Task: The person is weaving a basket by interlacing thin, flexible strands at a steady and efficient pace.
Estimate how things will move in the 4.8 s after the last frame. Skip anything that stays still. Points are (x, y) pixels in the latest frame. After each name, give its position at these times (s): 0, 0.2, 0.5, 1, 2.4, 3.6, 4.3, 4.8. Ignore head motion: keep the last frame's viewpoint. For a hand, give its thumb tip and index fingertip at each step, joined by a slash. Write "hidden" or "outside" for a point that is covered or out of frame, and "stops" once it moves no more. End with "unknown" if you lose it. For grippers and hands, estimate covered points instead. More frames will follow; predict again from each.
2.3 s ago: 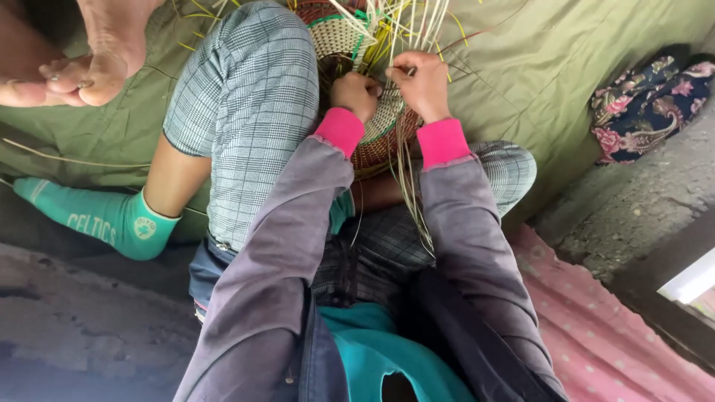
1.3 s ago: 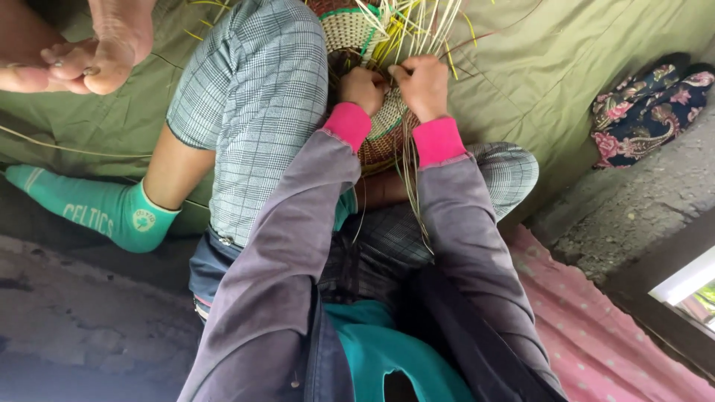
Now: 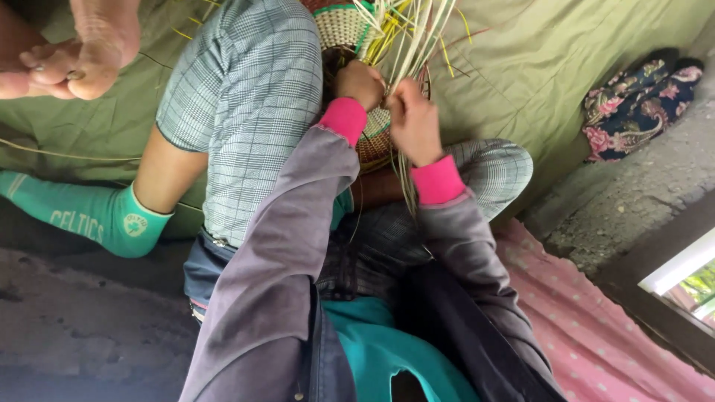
bunch of thin cream weaving strands: (399, 78) (395, 88) (397, 92) (401, 84) (417, 54) (427, 48) (397, 88) (394, 105)
right hand: (396, 103)/(396, 99) (381, 116)/(383, 105) (378, 125)/(380, 113) (385, 105)/(391, 102) (402, 43)/(397, 45) (416, 42)/(417, 37) (380, 139)/(380, 129) (392, 136)/(390, 132)

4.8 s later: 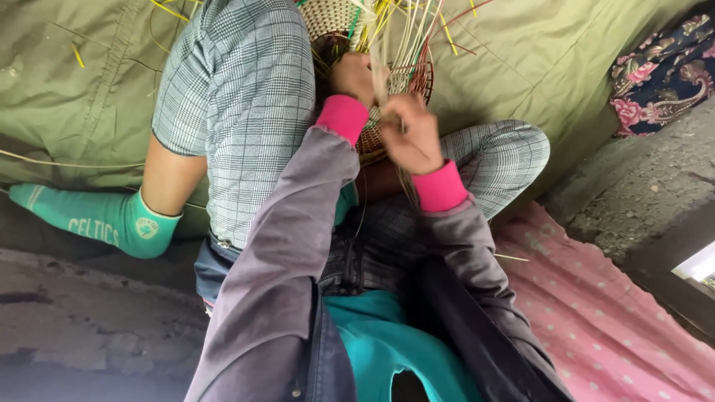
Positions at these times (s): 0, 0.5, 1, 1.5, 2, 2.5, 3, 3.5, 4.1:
bunch of thin cream weaving strands: (387, 95) (401, 69) (409, 59) (410, 41) (423, 30) (417, 34) (403, 89) (404, 78) (416, 68)
left hand: (382, 75)/(381, 73) (378, 69)/(367, 76) (377, 73)/(369, 75) (379, 77)/(369, 69) (380, 71)/(369, 72) (367, 74)/(363, 70) (388, 73)/(360, 74) (381, 65)/(354, 74) (384, 70)/(370, 74)
right hand: (388, 127)/(384, 123) (387, 88)/(403, 91) (395, 75)/(401, 71) (399, 41)/(394, 38) (401, 46)/(402, 45) (396, 32)/(396, 31) (385, 111)/(384, 105) (391, 94)/(388, 83) (414, 72)/(408, 73)

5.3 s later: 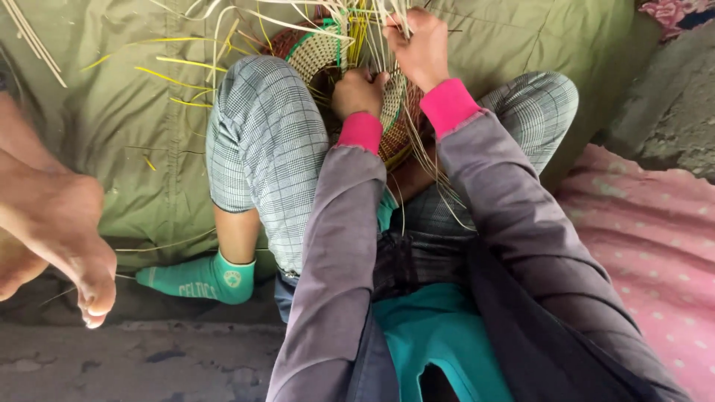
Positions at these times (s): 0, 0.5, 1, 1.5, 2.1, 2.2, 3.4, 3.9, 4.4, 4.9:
round multicolored woven basket: (350, 89) (352, 93) (349, 90) (348, 92) (351, 93) (354, 91) (353, 91) (349, 93) (365, 97) (357, 94)
bunch of thin cream weaving strands: (403, 31) (417, 40) (397, 48) (394, 89) (411, 59) (406, 69) (409, 48) (408, 46) (408, 53) (406, 52)
left hand: (383, 78)/(370, 88) (383, 77)/(369, 92) (383, 77)/(369, 91) (378, 79)/(366, 94) (387, 77)/(365, 90) (387, 76)/(366, 90) (391, 79)/(367, 96) (370, 88)/(364, 95) (384, 59)/(381, 53) (386, 80)/(374, 75)
right hand: (391, 32)/(390, 23) (408, 45)/(401, 38) (392, 56)/(389, 51) (406, 110)/(391, 94) (400, 74)/(399, 69) (396, 80)/(398, 76) (405, 58)/(401, 56) (398, 60)/(400, 52) (402, 64)/(410, 60) (401, 62)/(399, 58)

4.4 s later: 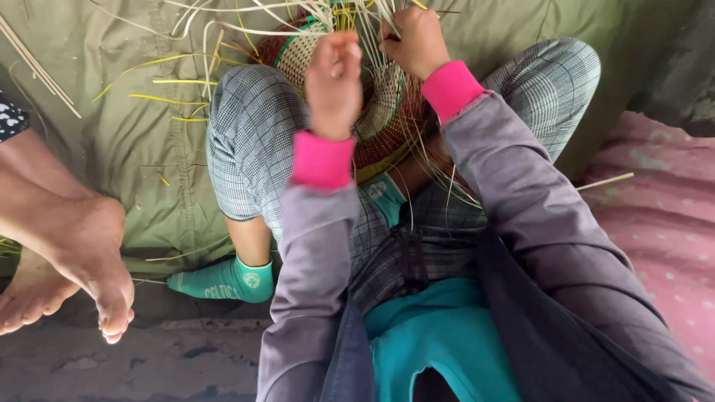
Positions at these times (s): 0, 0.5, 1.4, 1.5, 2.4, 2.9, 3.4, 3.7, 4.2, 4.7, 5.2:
bunch of thin cream weaving strands: (393, 30) (388, 29) (376, 83) (376, 84) (409, 63) (392, 24) (384, 24) (387, 22) (383, 83) (396, 72) (401, 26)
left hand: (358, 45)/(356, 38) (373, 64)/(360, 60) (384, 62)/(355, 63) (377, 64)/(356, 64) (374, 61)/(351, 65) (378, 62)/(351, 63) (375, 62)/(352, 64) (377, 63)/(354, 67) (382, 62)/(354, 67) (375, 61)/(353, 70) (382, 59)/(355, 65)
right hand: (389, 43)/(396, 37) (385, 41)/(382, 38) (393, 98)/(386, 90) (394, 103)/(380, 89) (393, 75)/(401, 78) (371, 33)/(374, 29) (378, 34)/(400, 32) (373, 29)/(384, 20) (389, 98)/(384, 87) (392, 82)/(409, 87) (383, 33)/(382, 33)

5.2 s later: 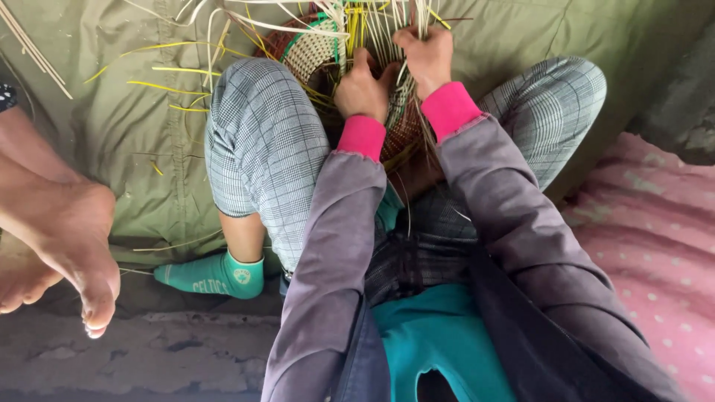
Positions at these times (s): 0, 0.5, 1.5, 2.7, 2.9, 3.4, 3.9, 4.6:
round multicolored woven basket: (347, 84) (355, 68) stops
bunch of thin cream weaving strands: (418, 33) (410, 28) (409, 60) outside (417, 5) (404, 6) outside (399, 14)
left hand: (395, 64)/(368, 66) (390, 58)/(360, 44) (394, 50)/(363, 52) (398, 48)/(359, 47) (395, 48)/(358, 48) (396, 44)/(363, 49) (394, 49)/(359, 49) (391, 48)/(358, 46)
right hand: (399, 38)/(399, 38) (409, 47)/(398, 40) (410, 89)/(401, 83) (414, 10)/outside (409, 12)/(392, 10) (394, 14)/(370, 2) (393, 9)/outside (387, 25)/(378, 25)

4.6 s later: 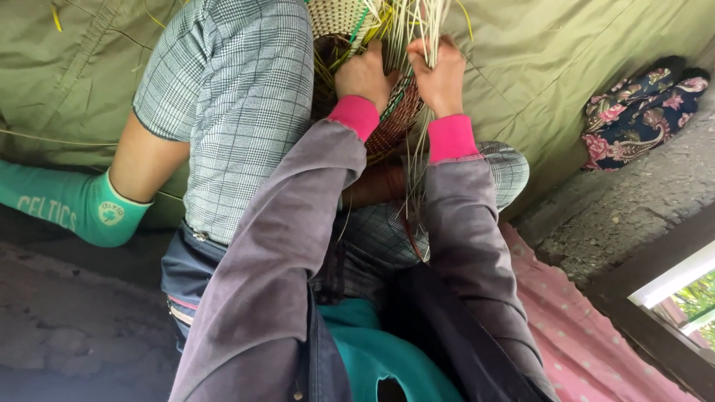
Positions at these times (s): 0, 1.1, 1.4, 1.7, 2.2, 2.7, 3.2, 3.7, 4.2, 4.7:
bunch of thin cream weaving strands: (430, 56) (450, 93) (439, 117) (424, 83) (425, 95) (427, 109) (421, 109) (418, 98) (439, 85) (449, 60)
left hand: (394, 74)/(370, 51) (393, 78)/(370, 61) (391, 77)/(370, 62) (371, 68)/(370, 61) (388, 75)/(368, 59) (400, 75)/(363, 59) (400, 76)/(371, 66) (395, 79)/(364, 57) (399, 82)/(368, 55) (398, 79)/(364, 50)
right hand: (414, 56)/(410, 51) (421, 99)/(422, 86) (405, 133)/(420, 88) (407, 90)/(406, 73) (395, 97)/(398, 92) (410, 110)/(408, 108) (404, 109)/(406, 93) (401, 103)/(403, 102) (426, 65)/(415, 62) (427, 57)/(426, 50)

